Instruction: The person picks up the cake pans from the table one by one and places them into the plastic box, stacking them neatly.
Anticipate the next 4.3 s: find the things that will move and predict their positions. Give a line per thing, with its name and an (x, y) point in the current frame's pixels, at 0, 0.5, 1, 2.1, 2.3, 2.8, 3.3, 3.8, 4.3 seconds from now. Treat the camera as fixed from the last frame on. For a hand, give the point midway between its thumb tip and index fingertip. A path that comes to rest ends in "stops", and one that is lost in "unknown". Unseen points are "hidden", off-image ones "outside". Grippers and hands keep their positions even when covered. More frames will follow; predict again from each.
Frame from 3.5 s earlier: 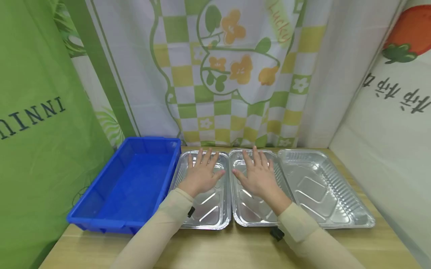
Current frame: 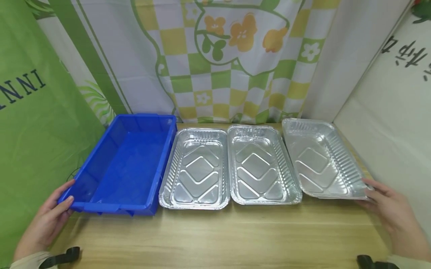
silver foil cake pan: (321, 158) (323, 154) (321, 148) (310, 144) (308, 143) (302, 144) (296, 145) (293, 146) (286, 145)
right hand: (362, 183) (366, 179) (365, 173) (353, 167) (350, 167) (344, 168) (337, 168) (332, 168) (325, 167)

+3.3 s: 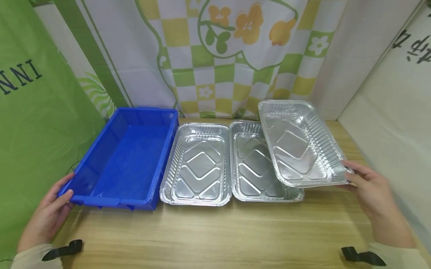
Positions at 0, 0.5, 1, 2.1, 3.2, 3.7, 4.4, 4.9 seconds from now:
silver foil cake pan: (300, 143) (296, 143) (290, 143) (280, 144) (269, 143) (264, 143) (257, 142) (250, 138)
right hand: (342, 167) (337, 167) (329, 166) (319, 165) (309, 164) (303, 163) (296, 160) (289, 157)

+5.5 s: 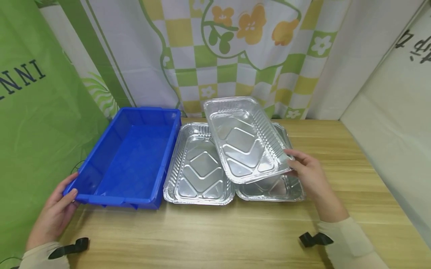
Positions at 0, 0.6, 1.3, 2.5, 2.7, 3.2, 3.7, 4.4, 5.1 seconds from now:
silver foil cake pan: (245, 138) (238, 140) (228, 139) (210, 140) (207, 139) (199, 138) (188, 139) (173, 141) (156, 141)
right hand: (287, 156) (279, 157) (272, 155) (254, 154) (252, 154) (244, 153) (233, 152) (217, 153) (200, 155)

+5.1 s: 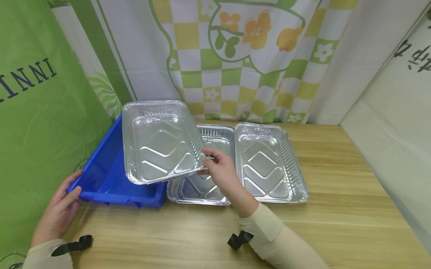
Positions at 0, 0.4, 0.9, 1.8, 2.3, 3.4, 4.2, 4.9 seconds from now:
silver foil cake pan: (161, 140) (150, 140) (140, 142) (137, 153) stops
right hand: (204, 155) (191, 156) (178, 161) (156, 173) (160, 172) (206, 163) (266, 156) (308, 163)

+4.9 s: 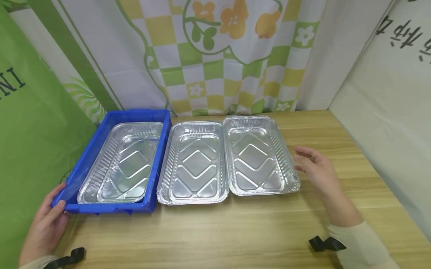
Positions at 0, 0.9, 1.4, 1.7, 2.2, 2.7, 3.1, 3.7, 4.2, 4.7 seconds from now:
silver foil cake pan: (258, 155) (258, 155) (258, 155) (258, 154) (258, 153) (258, 152) (259, 149) (257, 144) (255, 140) (254, 136)
right hand: (296, 152) (295, 167) (292, 172) (292, 173) (294, 174) (296, 172) (297, 171) (294, 167) (294, 164) (292, 162)

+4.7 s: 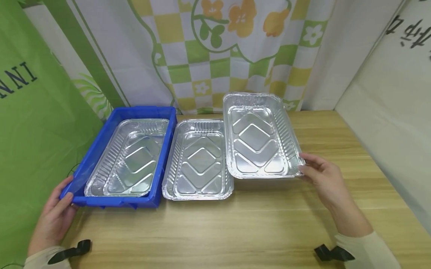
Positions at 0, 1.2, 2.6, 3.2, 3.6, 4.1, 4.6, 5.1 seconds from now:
silver foil cake pan: (259, 134) (246, 132) (219, 133) (202, 135) (190, 138) (175, 138) (161, 137) (142, 137)
right hand: (298, 161) (285, 158) (263, 155) (246, 155) (233, 156) (218, 155) (202, 153) (182, 154)

